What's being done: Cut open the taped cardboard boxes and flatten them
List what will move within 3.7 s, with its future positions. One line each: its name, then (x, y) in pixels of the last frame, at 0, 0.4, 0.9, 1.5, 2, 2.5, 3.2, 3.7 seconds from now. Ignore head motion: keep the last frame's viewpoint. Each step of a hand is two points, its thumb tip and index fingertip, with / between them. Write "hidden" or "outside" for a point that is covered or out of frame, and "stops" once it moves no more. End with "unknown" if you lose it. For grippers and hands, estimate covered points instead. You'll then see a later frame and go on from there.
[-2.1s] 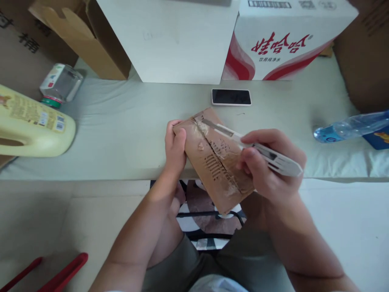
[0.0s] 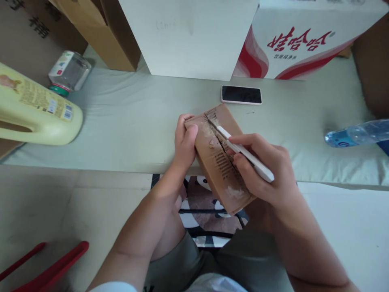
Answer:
small brown cardboard box: (220, 158) (221, 158) (221, 158) (223, 159) (228, 156) (226, 158) (205, 146) hidden
white utility knife: (242, 152) (249, 154) (254, 158) (262, 160) (293, 163) (286, 131) (269, 130) (269, 130)
left hand: (197, 122)/(193, 122) (198, 122)/(193, 122) (198, 122)/(194, 122) (198, 123)/(194, 122) (197, 120)/(194, 122) (194, 120)/(190, 121) (162, 113)/(167, 114) unknown
right hand: (235, 156)/(227, 147) (241, 156)/(234, 150) (246, 160)/(239, 156) (254, 163)/(245, 158) (305, 160)/(292, 168) (281, 133)/(280, 129) (260, 173)/(236, 146) unknown

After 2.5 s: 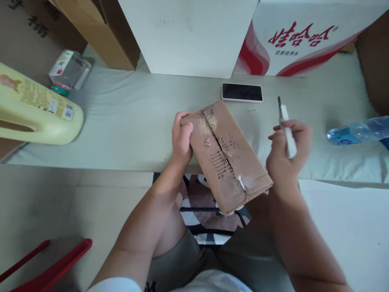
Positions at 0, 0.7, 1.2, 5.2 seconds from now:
small brown cardboard box: (226, 156) (205, 145) hidden (240, 113)
white utility knife: (286, 128) (269, 125) stops
left hand: (193, 118)/(190, 119) (161, 111)/(167, 113) unknown
right hand: (281, 130)/(281, 126) (260, 171)/(236, 144) unknown

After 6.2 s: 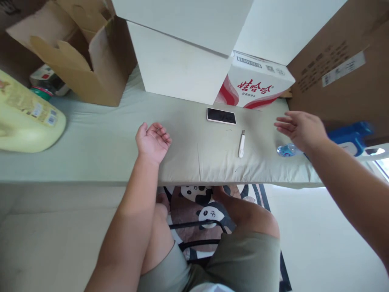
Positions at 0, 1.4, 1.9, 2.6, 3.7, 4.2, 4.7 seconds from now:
brown cardboard box with yellow tape patch: (82, 58) (175, 141) (202, 151) (196, 159) (192, 142) (213, 135) (189, 159)
left hand: (147, 122)/(155, 127) (80, 125)/(102, 121) (173, 130)/(167, 134) (174, 130)/(179, 126) unknown
right hand: (285, 116)/(287, 115) (197, 146)/(196, 157) (233, 160)/(238, 146) (245, 168)/(232, 159) (244, 163)/(220, 158) (235, 171)/(234, 152) (234, 177)/(224, 165)

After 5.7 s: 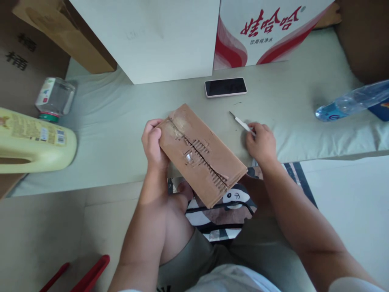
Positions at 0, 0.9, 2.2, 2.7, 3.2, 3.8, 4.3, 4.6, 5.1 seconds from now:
brown cardboard box with yellow tape patch: (201, 155) (210, 161) stops
white utility knife: (243, 124) (235, 123) (217, 162) (223, 156) (228, 154) (227, 154) (228, 153) (229, 153) (231, 157)
left hand: (160, 128)/(163, 127) (170, 126)/(174, 130) (176, 129)/(181, 130) stops
right hand: (250, 133)/(246, 127) (245, 122)/(240, 127) (205, 174)/(205, 168) (211, 169)/(209, 163) (214, 167)/(213, 157) (214, 166)/(212, 157) unknown

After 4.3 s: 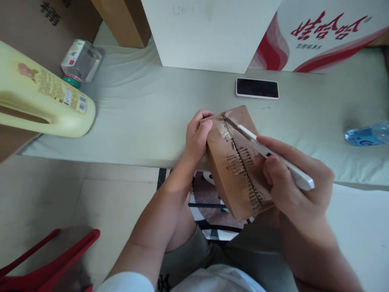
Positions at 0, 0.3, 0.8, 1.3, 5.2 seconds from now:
brown cardboard box with yellow tape patch: (238, 162) (238, 162) (237, 162) (239, 163) (243, 117)
white utility knife: (265, 154) (264, 154) (267, 159) (289, 172) hidden
left hand: (212, 119)/(212, 122) (212, 119)/(212, 121) (212, 120)/(212, 121) (213, 120)/(213, 122) (208, 112)/(201, 116)

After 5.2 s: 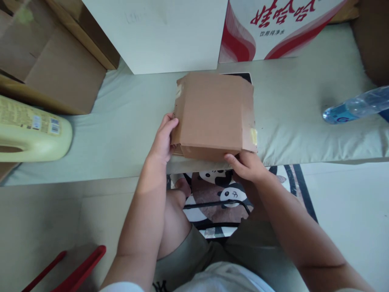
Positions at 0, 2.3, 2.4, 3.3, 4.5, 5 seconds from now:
brown cardboard box with yellow tape patch: (214, 116) (215, 152) (216, 152) (217, 155) (335, 66) outside
left hand: (177, 117)/(174, 120) (185, 133)/(182, 133) (186, 135)/(182, 135) (178, 120)/(181, 129) (126, 113)/(149, 113) (124, 111)/(144, 110)
right hand: (223, 155)/(224, 149) (254, 139)/(246, 133) (252, 138)/(247, 130) (253, 127)/(254, 125) (388, 128)/(386, 132) outside

